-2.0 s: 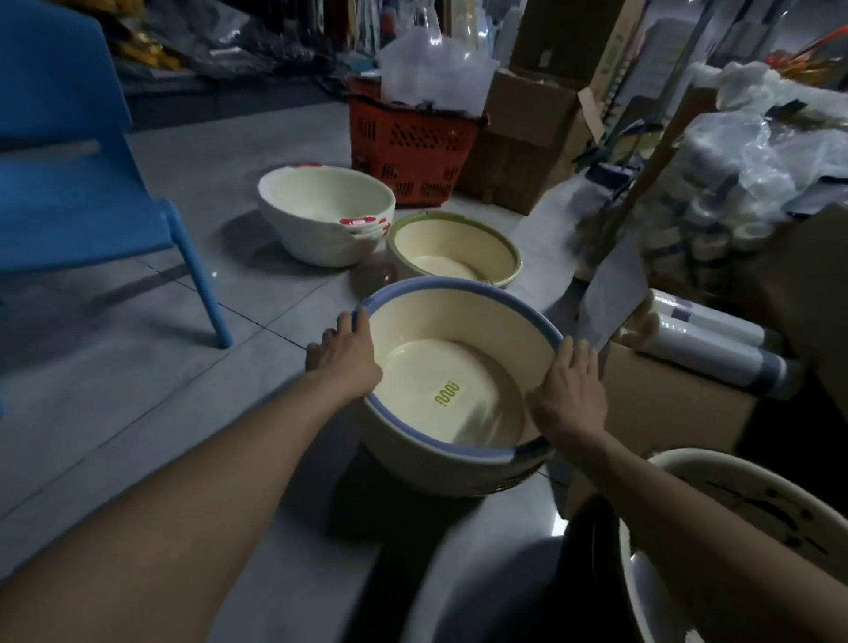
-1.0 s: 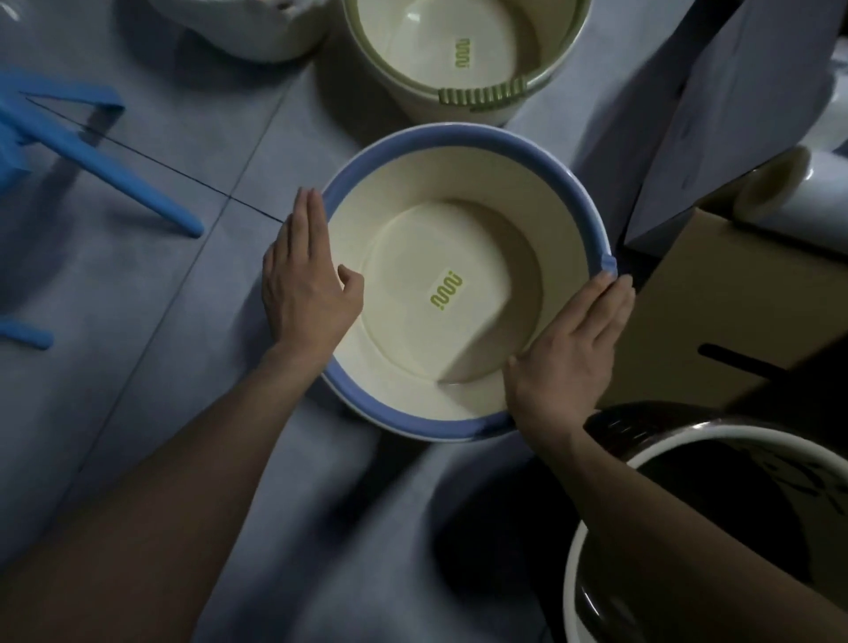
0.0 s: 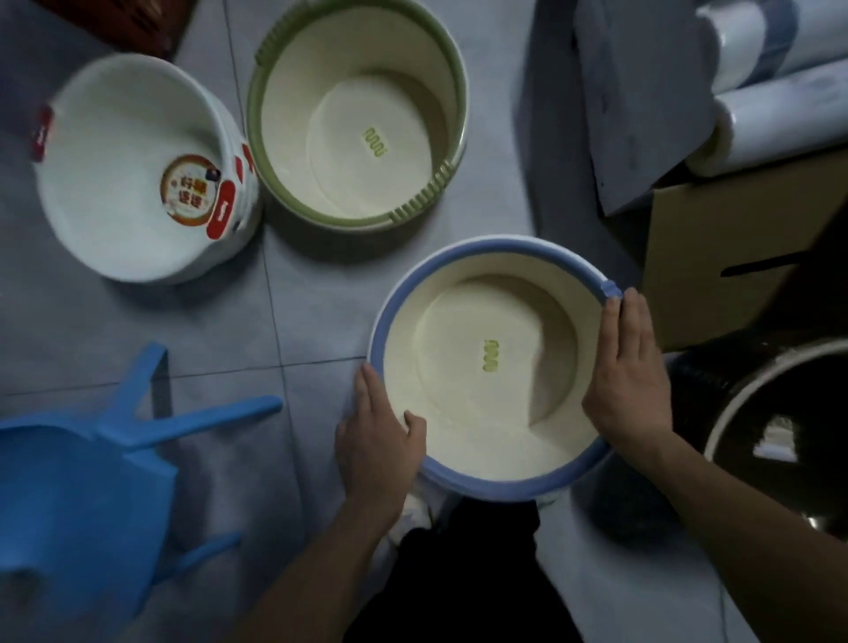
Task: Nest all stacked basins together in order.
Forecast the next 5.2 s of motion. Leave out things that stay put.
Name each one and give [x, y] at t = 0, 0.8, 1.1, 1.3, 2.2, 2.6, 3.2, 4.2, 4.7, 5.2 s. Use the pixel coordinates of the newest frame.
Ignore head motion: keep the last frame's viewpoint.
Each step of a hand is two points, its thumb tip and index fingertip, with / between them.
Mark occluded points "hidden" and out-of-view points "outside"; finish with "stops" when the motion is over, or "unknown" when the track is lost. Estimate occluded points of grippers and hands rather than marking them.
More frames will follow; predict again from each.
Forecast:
cream basin with green rim: [358, 117] [358, 117] [358, 117] [349, 90] [428, 62] [461, 194] [507, 395] [505, 372] stops
left hand: [411, 411]/[364, 364] [323, 248]/[309, 280] [316, 212]/[318, 223] [316, 215]/[323, 217] [228, 48]/[260, 115] [301, 22]/[313, 64] [375, 274]/[379, 269] [308, 423]/[357, 374] [317, 415]/[379, 361] [404, 422]/[458, 389]
right hand: [611, 369]/[622, 302] [489, 207]/[515, 167] [411, 175]/[456, 176] [391, 192]/[412, 199] [448, 168]/[477, 186] [504, 352]/[535, 330] [537, 557]/[571, 531] [360, 519]/[419, 505] [355, 515]/[427, 477] [430, 468]/[484, 440]

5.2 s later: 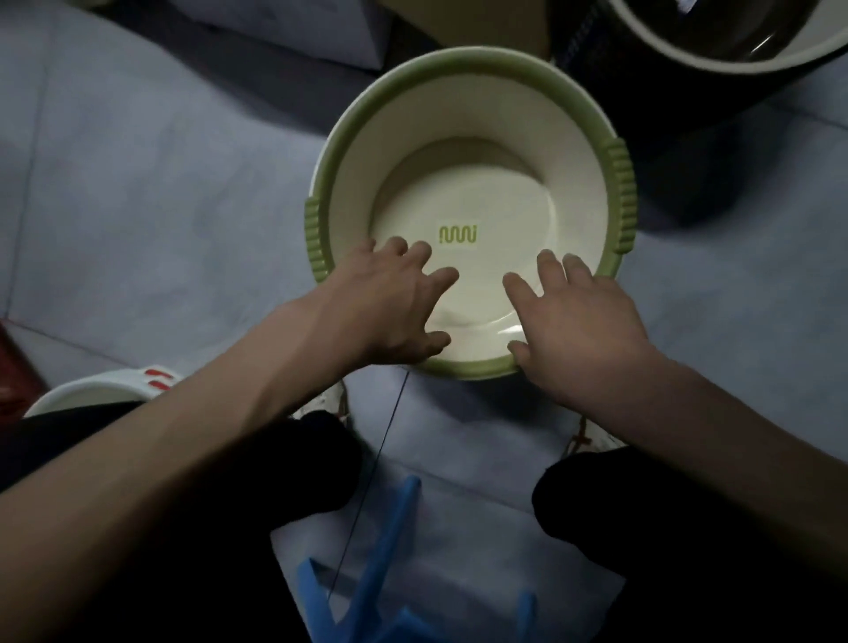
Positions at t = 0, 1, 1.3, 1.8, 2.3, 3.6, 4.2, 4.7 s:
stack of cream basins with blue rims: [450, 396] [450, 396] [450, 396] [450, 396] [450, 396] [451, 401] outside outside
cream basin with green rim: [470, 212] [470, 212] [470, 212] [463, 258] [463, 263] [466, 285] hidden outside
left hand: [450, 332]/[450, 267] [461, 368]/[474, 294] [431, 383]/[444, 303] [363, 405]/[345, 325] [354, 321]/[346, 313] [322, 297]/[339, 323] unknown
right hand: [513, 332]/[514, 263] [551, 414]/[562, 349] [555, 442]/[566, 364] [561, 425]/[589, 334] [581, 338]/[600, 331] [595, 330]/[564, 330] unknown

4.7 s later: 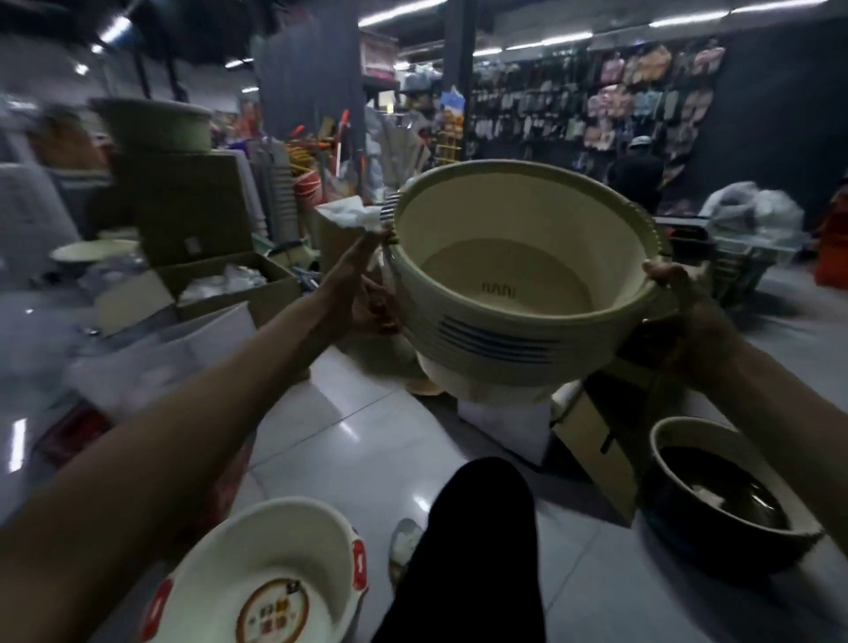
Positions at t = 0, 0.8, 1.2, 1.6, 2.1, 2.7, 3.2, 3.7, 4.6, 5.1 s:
stack of cream basins with blue rims: [465, 507] [239, 577] outside outside outside [370, 581] [438, 529] [483, 496] stops
cream basin with green rim: [473, 409] [244, 463] [249, 515] [255, 562] [256, 557] [380, 487] [443, 455] [496, 435] stops
stack of white basins with red handles: [258, 583] [258, 583] [258, 583] [258, 583] outside [350, 571] [438, 499] [468, 466] [495, 453] [495, 453]

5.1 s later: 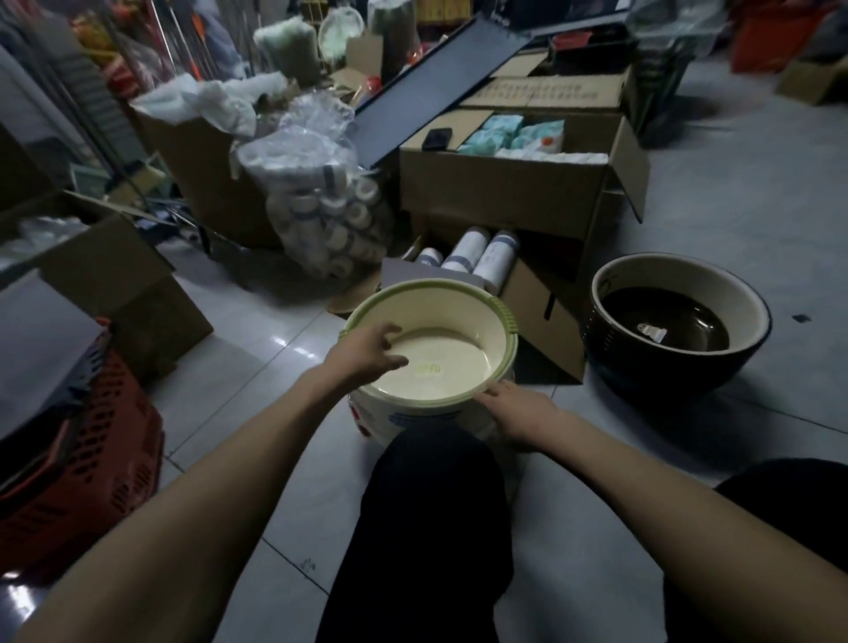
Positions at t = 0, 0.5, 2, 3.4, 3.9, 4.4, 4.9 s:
stack of dark brown basins: [673, 325] [673, 325] [672, 324] [661, 434] [661, 430] [671, 443] [717, 365]
left hand: [408, 362]/[400, 329] [584, 335]/[565, 321] [675, 349]/[669, 379] [564, 413]/[558, 429] [573, 400]/[574, 415] [588, 384]/[580, 410] [596, 306]/[581, 340]
right hand: [498, 427]/[471, 387] [645, 414]/[640, 393] [750, 439]/[735, 392] [758, 492]/[753, 516] [774, 485]/[751, 495] [806, 476]/[763, 509] outside

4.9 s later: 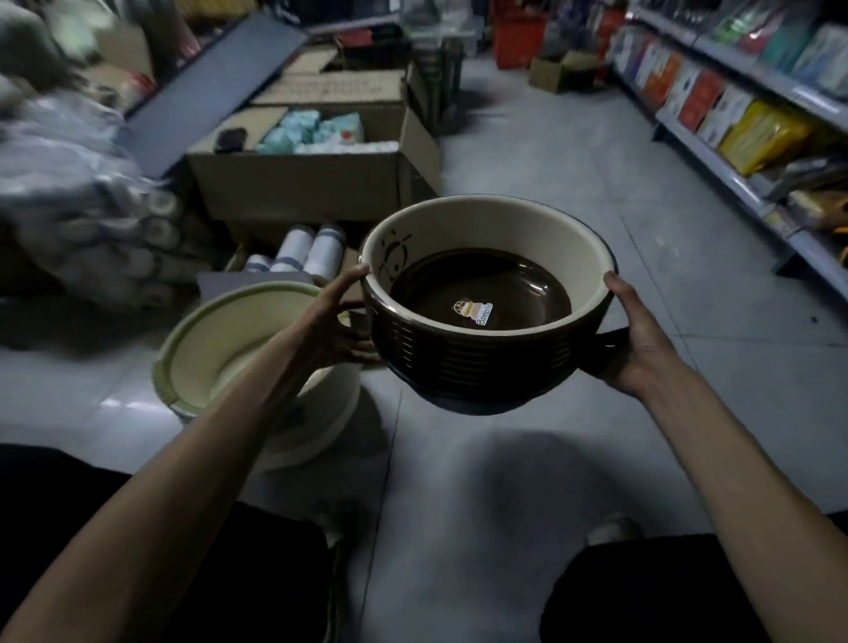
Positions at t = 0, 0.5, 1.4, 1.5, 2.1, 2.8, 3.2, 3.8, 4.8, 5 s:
stack of dark brown basins: [485, 300] [288, 245] [233, 314] stops
left hand: [375, 272]/[382, 306] [100, 228]/[147, 268] [143, 351]/[149, 361] [156, 353]/[150, 361] [194, 359]/[158, 350] [152, 351]/[114, 336] [142, 347]/[107, 334] [160, 391]/[176, 407] [155, 374]/[182, 387] [152, 386]/[183, 398]
right hand: [603, 270]/[578, 317] [393, 205]/[380, 250] [293, 303]/[313, 295] [291, 312]/[316, 293] [262, 339]/[274, 321] [272, 346]/[285, 309] [261, 367]/[263, 318] [286, 375]/[284, 321] [315, 297]/[285, 333] [307, 308]/[282, 337]

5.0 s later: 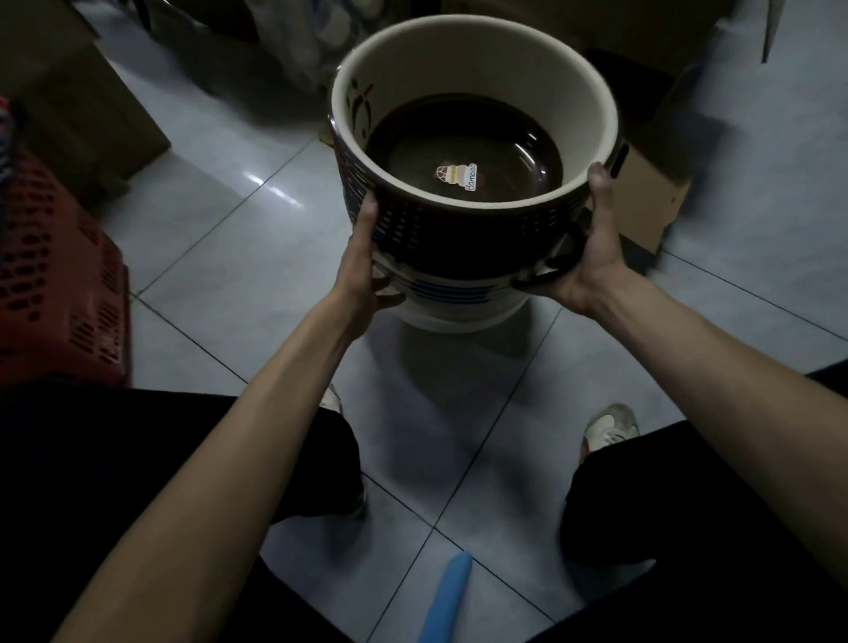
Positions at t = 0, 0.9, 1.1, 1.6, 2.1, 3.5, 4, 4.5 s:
stack of cream basins with blue rims: [453, 292] [452, 294] [448, 292] [435, 319] stops
stack of white basins with red handles: [457, 318] [450, 323] [449, 324] [440, 347] [446, 342] stops
stack of dark brown basins: [473, 143] [474, 168] [471, 165] [468, 176] [477, 181] [496, 148] [484, 153] [484, 165]
left hand: [371, 201]/[381, 223] [381, 299]/[412, 310] [373, 300]/[408, 314] [362, 315]/[385, 331] [337, 129]/[362, 146] [420, 176]/[397, 138] [363, 174]/[378, 177] [403, 286]/[394, 292]
right hand: [593, 172]/[536, 200] [550, 271]/[518, 298] [551, 286]/[514, 308] [552, 327]/[514, 338] [629, 168]/[585, 187] [590, 128]/[577, 116] [577, 102]/[562, 120] [578, 200]/[564, 220]

